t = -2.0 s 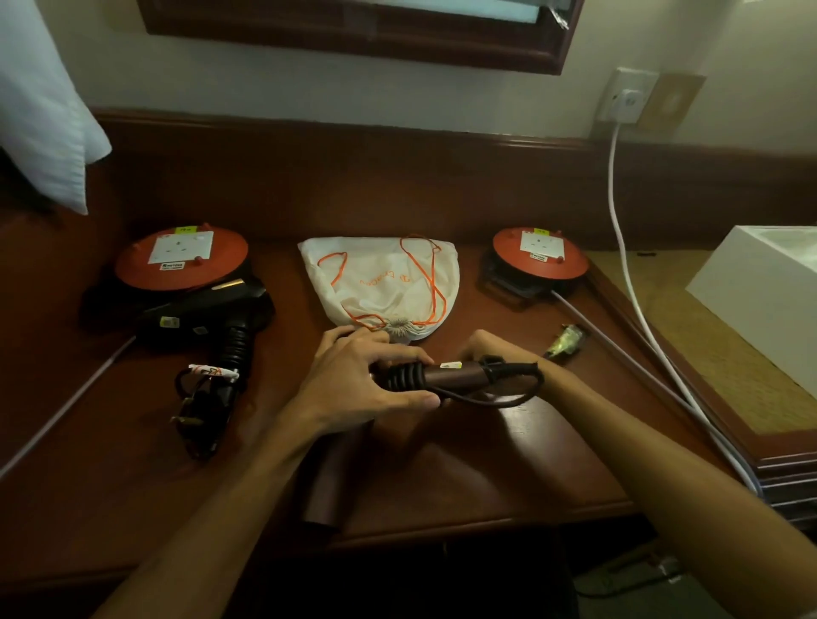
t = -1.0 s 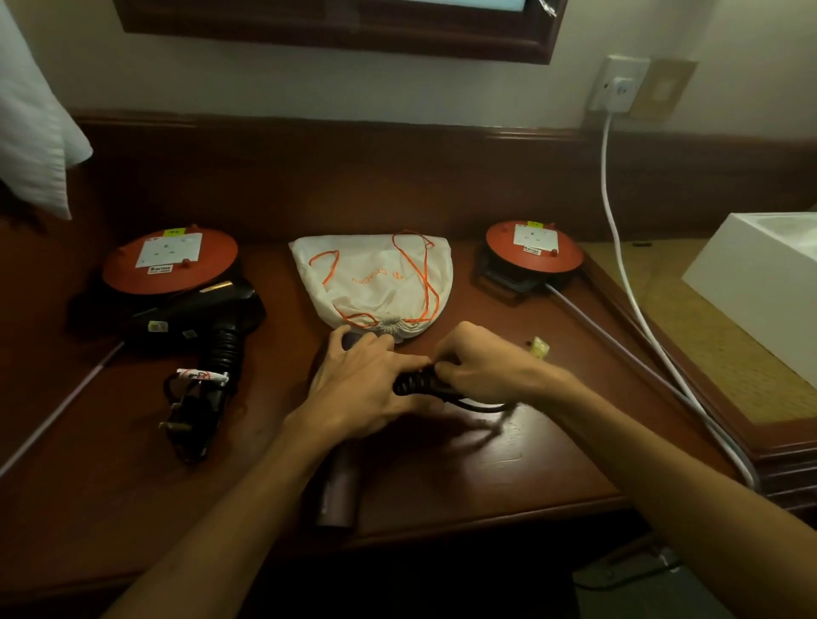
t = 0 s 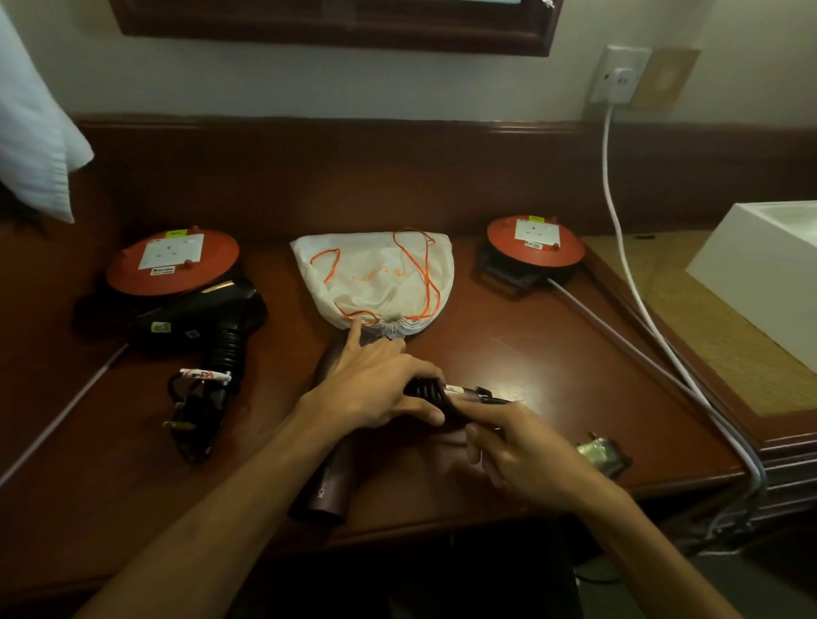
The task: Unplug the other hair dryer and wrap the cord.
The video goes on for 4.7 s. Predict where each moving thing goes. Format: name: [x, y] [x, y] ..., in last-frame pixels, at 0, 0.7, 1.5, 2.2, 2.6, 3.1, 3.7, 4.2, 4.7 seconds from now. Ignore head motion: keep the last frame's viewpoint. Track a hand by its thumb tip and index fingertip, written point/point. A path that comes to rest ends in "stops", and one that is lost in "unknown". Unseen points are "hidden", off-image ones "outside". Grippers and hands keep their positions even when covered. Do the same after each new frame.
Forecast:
metallic brown hair dryer: [357, 411] [348, 397] [354, 422] [357, 418] [353, 417] [342, 415] [346, 417] [348, 422] [360, 418]
left hand: [448, 413]/[444, 375] [426, 387]/[426, 334] [448, 428]/[436, 369] [444, 389]/[436, 353] [442, 373]/[425, 352] [450, 369]/[412, 358] [437, 369]/[409, 324] [442, 351]/[408, 320] [445, 343]/[413, 309]
right hand: [469, 420]/[432, 401] [447, 409]/[427, 365] [444, 377]/[453, 385] [458, 395]/[453, 350] [443, 418]/[456, 385] [434, 428]/[442, 387] [443, 408]/[435, 389] [468, 376]/[469, 329] [462, 320]/[443, 348]

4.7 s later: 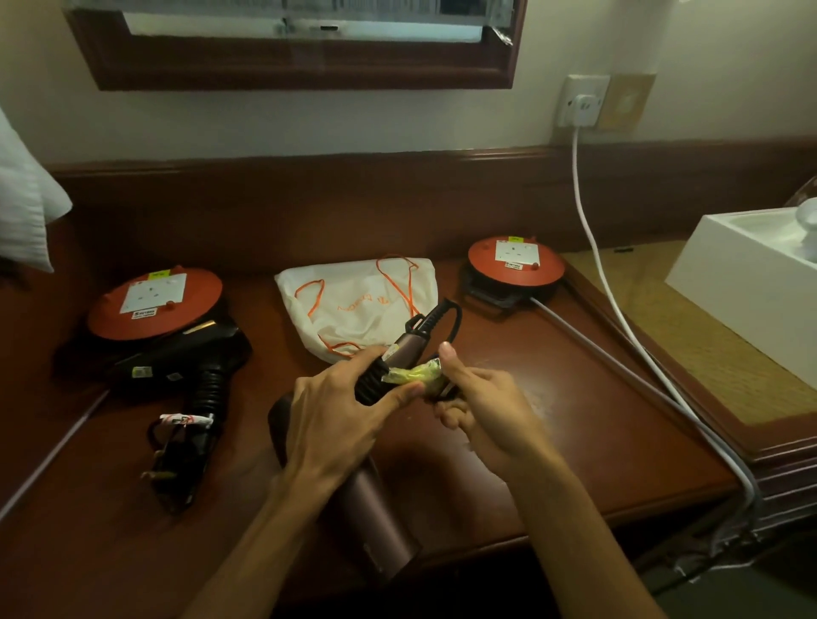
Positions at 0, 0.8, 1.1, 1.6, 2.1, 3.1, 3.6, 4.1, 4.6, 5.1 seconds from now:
metallic brown hair dryer: [342, 457] [344, 454] [343, 452] [349, 454] [353, 448] [383, 437] [377, 444] [354, 448] [361, 451] [371, 409]
left hand: [424, 376]/[392, 341] [392, 351]/[376, 338] [392, 349]/[376, 337] [401, 348]/[373, 330] [405, 344]/[377, 329] [401, 316]/[409, 307] [439, 332]/[442, 337] [460, 373]/[442, 378] [417, 401]/[395, 338] [402, 396]/[359, 341]
right hand: [440, 350]/[425, 378] [427, 349]/[418, 335] [427, 354]/[421, 337] [427, 341]/[413, 318] [422, 335]/[424, 339] [438, 329]/[424, 303] [446, 327]/[443, 316] [449, 386]/[450, 295] [463, 414]/[454, 350] [434, 451]/[432, 397]

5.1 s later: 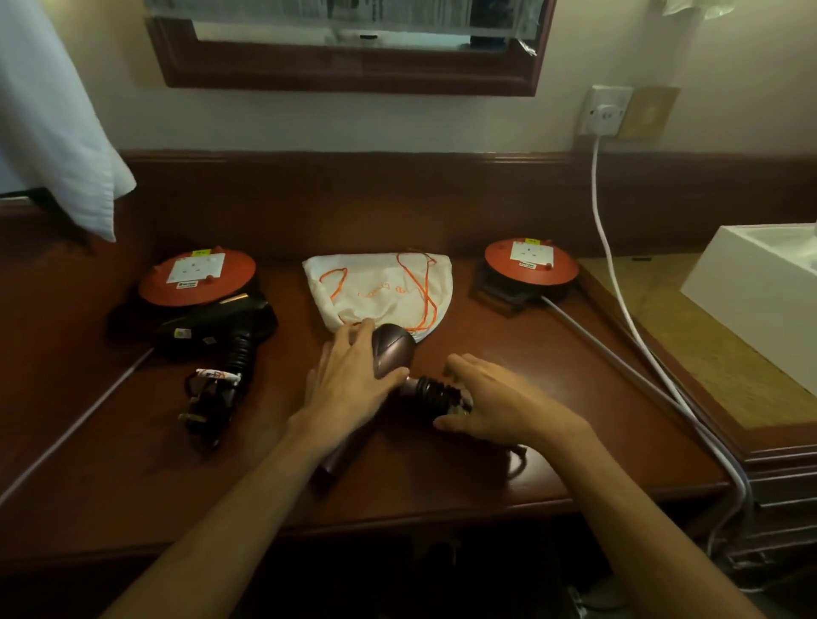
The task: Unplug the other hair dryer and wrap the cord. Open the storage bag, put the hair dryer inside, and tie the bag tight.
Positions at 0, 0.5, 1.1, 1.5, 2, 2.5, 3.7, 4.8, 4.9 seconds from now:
metallic brown hair dryer: [380, 380] [449, 348] [565, 311] stops
left hand: [409, 369]/[374, 318] [464, 354]/[442, 300] [563, 323]/[561, 283] [484, 319]/[488, 295] [364, 338]/[363, 325] [386, 339]/[374, 335] [369, 330]/[360, 326] [323, 320]/[336, 296] [311, 319]/[328, 298]
right hand: [435, 419]/[437, 372] [468, 397]/[479, 320] [559, 350]/[592, 303] [558, 346]/[594, 308] [383, 337]/[388, 328] [383, 342]/[389, 329] [380, 334]/[380, 331] [417, 323]/[420, 286] [419, 322]/[420, 287]

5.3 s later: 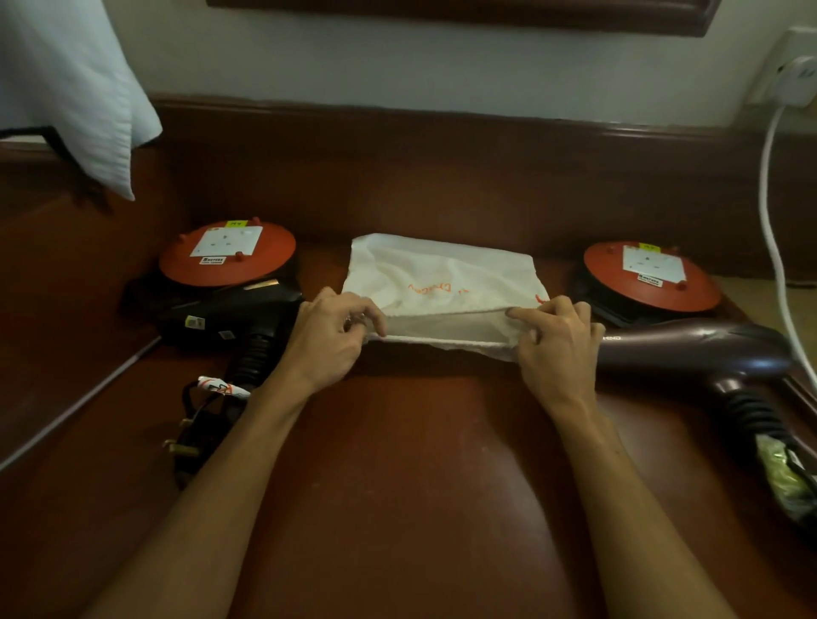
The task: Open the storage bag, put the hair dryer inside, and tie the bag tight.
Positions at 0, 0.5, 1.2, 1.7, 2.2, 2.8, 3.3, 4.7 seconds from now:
metallic brown hair dryer: [712, 362] [712, 362] [712, 362] [712, 362] [712, 362] [712, 362] [750, 367] [590, 425]
white drawstring bag: [443, 295] [443, 290] [432, 315] [435, 349] [451, 387] [464, 358] [459, 359] [487, 401]
left hand: [362, 322]/[388, 331] [341, 319]/[349, 283] [308, 343]/[308, 303] [319, 367]/[302, 350] [374, 426]/[377, 419] [471, 405]/[466, 383] [564, 393]/[546, 384] [680, 371]/[660, 367]
right hand: [527, 326]/[516, 307] [535, 326]/[530, 299] [542, 365]/[539, 342] [537, 419]/[524, 399] [638, 397]/[613, 399] [663, 396]/[668, 359] [733, 440]/[780, 361] [563, 456]/[573, 394]

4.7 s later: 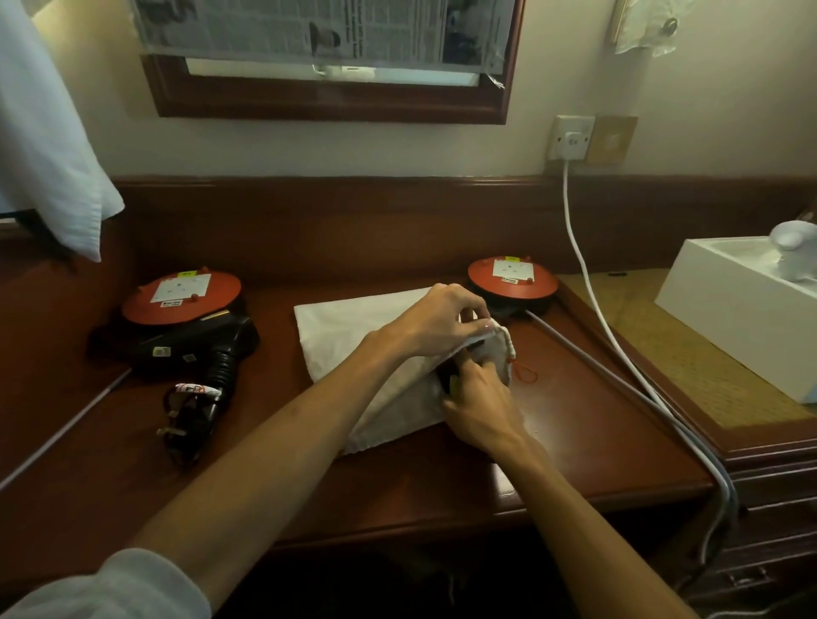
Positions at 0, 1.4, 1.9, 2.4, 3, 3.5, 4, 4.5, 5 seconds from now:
black hair dryer: [211, 351] [211, 351] [211, 351] [211, 351] [211, 351] [211, 351] [196, 358] [341, 328] [416, 351]
white drawstring bag: [389, 364] [420, 349] [397, 350] [374, 343] [364, 341] [361, 367] stops
left hand: [494, 323]/[488, 324] [443, 284]/[436, 298] [386, 374]/[370, 341] [375, 372]/[362, 337] [350, 359]/[326, 334] [319, 389]/[305, 352] [219, 391]/[184, 361] [309, 340]/[338, 332] [372, 407]/[374, 388]
right hand: [444, 394]/[449, 355] [485, 415]/[477, 406] [425, 354]/[420, 336] [423, 373]/[420, 356] [426, 356]/[417, 347] [407, 399]/[405, 400] [410, 401]/[412, 408] [349, 351]/[332, 344] [429, 376]/[421, 358]

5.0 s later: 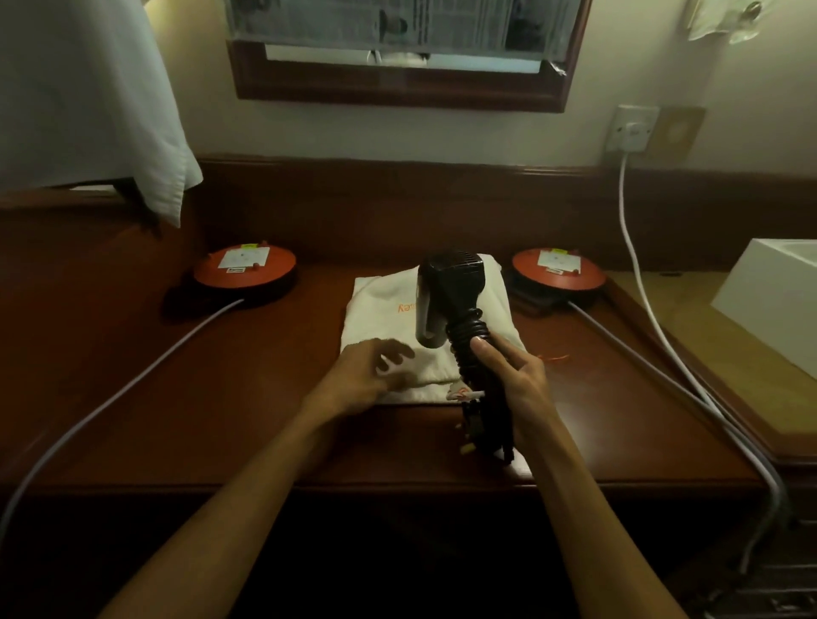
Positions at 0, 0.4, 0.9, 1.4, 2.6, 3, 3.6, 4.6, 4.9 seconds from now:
black hair dryer: [462, 324] [469, 327] [474, 343] [417, 376] [417, 317] [428, 321] [422, 317] hidden hidden
white drawstring bag: [411, 327] [406, 315] [407, 335] [442, 313] [444, 318] [436, 318] [433, 325] [425, 323] [419, 327]
left hand: [416, 374]/[418, 357] [399, 333]/[400, 339] [400, 379]/[399, 372] [389, 312]/[394, 313] [407, 274]/[413, 273] [403, 259]/[411, 259] [403, 279]/[411, 277] [398, 374]/[385, 334] [316, 386]/[303, 393]
right hand: [475, 344]/[466, 329] [497, 366]/[483, 329] [507, 384]/[492, 343] [433, 414]/[433, 360] [405, 350]/[406, 322] [437, 366]/[447, 353] [387, 343]/[398, 331] [516, 374]/[513, 385] [529, 372]/[520, 387]

